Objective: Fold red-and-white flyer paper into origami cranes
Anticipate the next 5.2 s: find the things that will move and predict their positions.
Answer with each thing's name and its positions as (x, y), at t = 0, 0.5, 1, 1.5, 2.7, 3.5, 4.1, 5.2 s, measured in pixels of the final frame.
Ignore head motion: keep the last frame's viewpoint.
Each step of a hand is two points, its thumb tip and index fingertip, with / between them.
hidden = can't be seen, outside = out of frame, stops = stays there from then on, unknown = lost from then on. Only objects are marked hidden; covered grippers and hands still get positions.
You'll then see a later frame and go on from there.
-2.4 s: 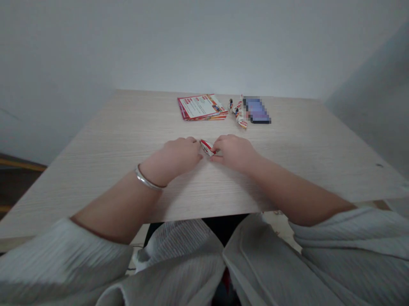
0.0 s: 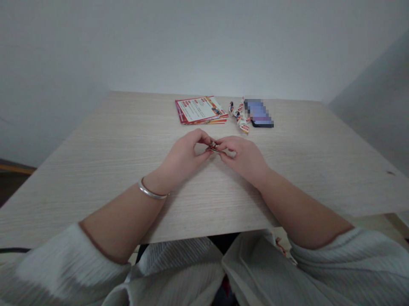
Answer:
left hand: (211, 150)/(210, 145) (207, 150)/(213, 145) (212, 148)/(207, 156) (212, 147)/(205, 157) (216, 156)/(213, 155) (214, 154)/(208, 159) (213, 153)/(210, 154) (216, 159)/(219, 148)
right hand: (221, 154)/(214, 154) (223, 152)/(220, 152) (217, 155)/(217, 152) (214, 154)/(219, 156) (213, 156)/(218, 156) (213, 158)/(223, 159) (212, 153)/(216, 154) (215, 155)/(220, 155)

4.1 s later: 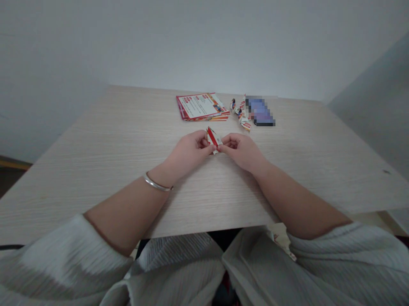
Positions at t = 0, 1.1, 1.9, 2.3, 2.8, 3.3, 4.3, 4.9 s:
red-and-white paper origami crane: (214, 140) (219, 146) (210, 146) (211, 149) (214, 153) (219, 152) (215, 152) (213, 149)
left hand: (216, 147)/(214, 148) (220, 153)/(223, 142) (210, 137)/(206, 142) (215, 144)/(211, 144) (219, 152)/(213, 130) (221, 151)/(218, 146) (225, 153)/(219, 155) (220, 146)/(215, 152)
right hand: (216, 148)/(219, 149) (219, 149)/(224, 150) (216, 148)/(217, 144) (216, 155)/(216, 146) (213, 153)/(217, 150) (216, 149)/(222, 144) (224, 149)/(224, 149) (222, 146)/(223, 150)

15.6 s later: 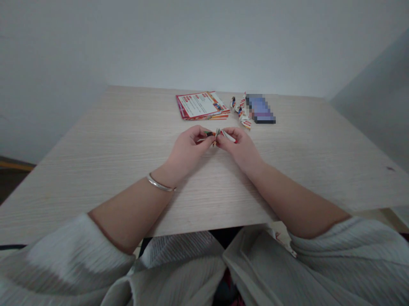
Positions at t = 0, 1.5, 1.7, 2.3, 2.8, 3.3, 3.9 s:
left hand: (217, 138)/(213, 139) (208, 120)/(206, 138) (208, 121)/(205, 138) (206, 126)/(207, 139) (207, 126)/(208, 140) (207, 126)/(209, 140) (217, 133)/(212, 137)

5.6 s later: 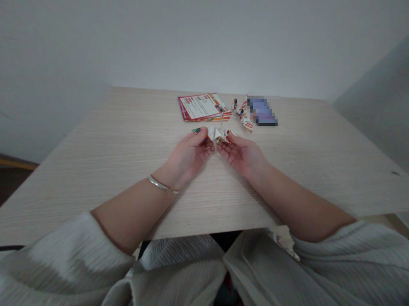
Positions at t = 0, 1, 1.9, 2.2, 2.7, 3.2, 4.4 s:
red-and-white paper origami crane: (219, 135) (218, 136) (214, 142) (214, 142) (216, 138) (218, 134) (218, 138)
left hand: (212, 123)/(212, 132) (219, 126)/(215, 126) (216, 129)/(210, 135) (216, 130)/(210, 136) (216, 132)/(212, 132) (216, 128)/(205, 123) (215, 145)/(219, 129)
right hand: (222, 133)/(225, 133) (219, 130)/(221, 132) (214, 135)/(222, 140) (213, 133)/(218, 139) (214, 138)/(221, 138) (214, 137)/(221, 137) (224, 126)/(226, 129)

